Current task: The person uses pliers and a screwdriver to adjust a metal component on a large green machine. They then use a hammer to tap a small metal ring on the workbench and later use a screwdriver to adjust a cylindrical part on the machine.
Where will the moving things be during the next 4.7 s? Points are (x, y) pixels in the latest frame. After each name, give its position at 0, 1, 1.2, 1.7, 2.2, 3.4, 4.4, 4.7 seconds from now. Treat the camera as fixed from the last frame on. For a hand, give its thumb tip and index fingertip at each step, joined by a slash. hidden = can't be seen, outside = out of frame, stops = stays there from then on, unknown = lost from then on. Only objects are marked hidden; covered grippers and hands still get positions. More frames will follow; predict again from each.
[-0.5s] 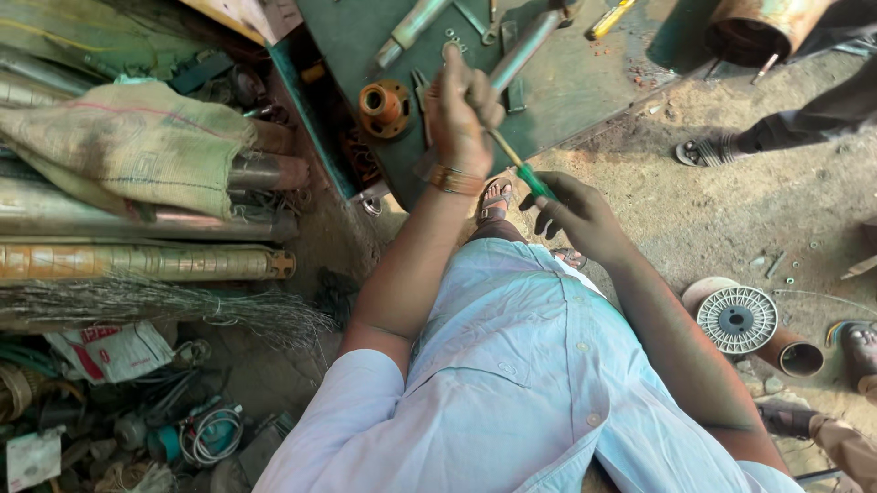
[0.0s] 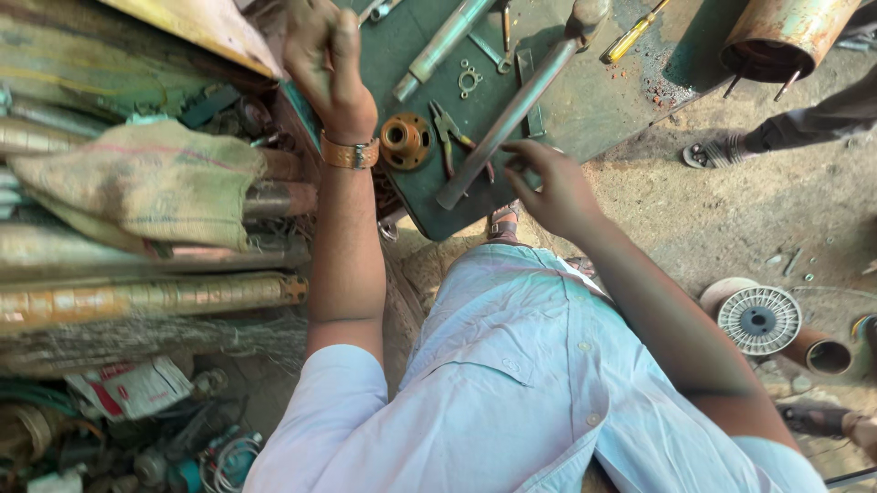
green-handled screwdriver: (491, 138) (372, 19) stops
metal pliers: (449, 134) (434, 119) (431, 109) (604, 16) (698, 208) (674, 232) (677, 251) (650, 250)
metal-handled hammer: (522, 104) (522, 104) (522, 104) (533, 104) (523, 51) outside outside outside
left hand: (340, 18)/(341, 52) (420, 81)/(421, 49) (426, 96)/(431, 63) (507, 178)/(487, 140) (509, 147)/(493, 117) (345, 11)/outside outside (664, 111)/(662, 111)
right hand: (510, 176)/(506, 150) (429, 151)/(445, 124) (418, 138)/(444, 116) (556, 17)/outside (692, 199)/(711, 204) (670, 229)/(691, 236) (670, 234)/(670, 226) (633, 248)/(642, 227)

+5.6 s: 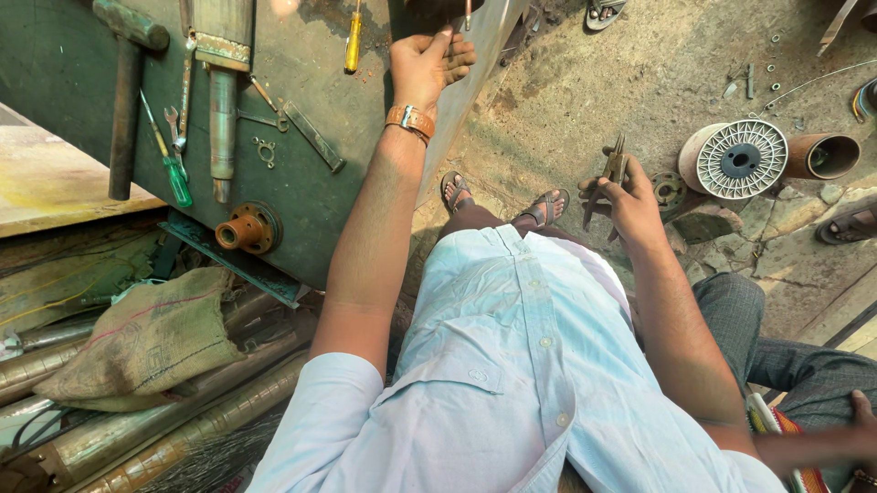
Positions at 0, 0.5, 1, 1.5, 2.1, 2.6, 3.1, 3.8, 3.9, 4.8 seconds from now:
metal pliers: (608, 175) (572, 169) (541, 43) outside (507, 5) outside outside outside outside outside
rusty metal cylinder housing with studs: (445, 8) (445, 8) outside outside outside outside outside outside outside outside
left hand: (450, 23)/(461, 35) (446, 31)/(442, 34) outside outside outside outside outside outside outside outside
right hand: (603, 180)/(603, 157) (565, 166)/(566, 144) (509, 53)/(528, 38) (503, 28)/(513, 3) (475, 16)/(487, 7) outside/(486, 7) outside outside outside outside

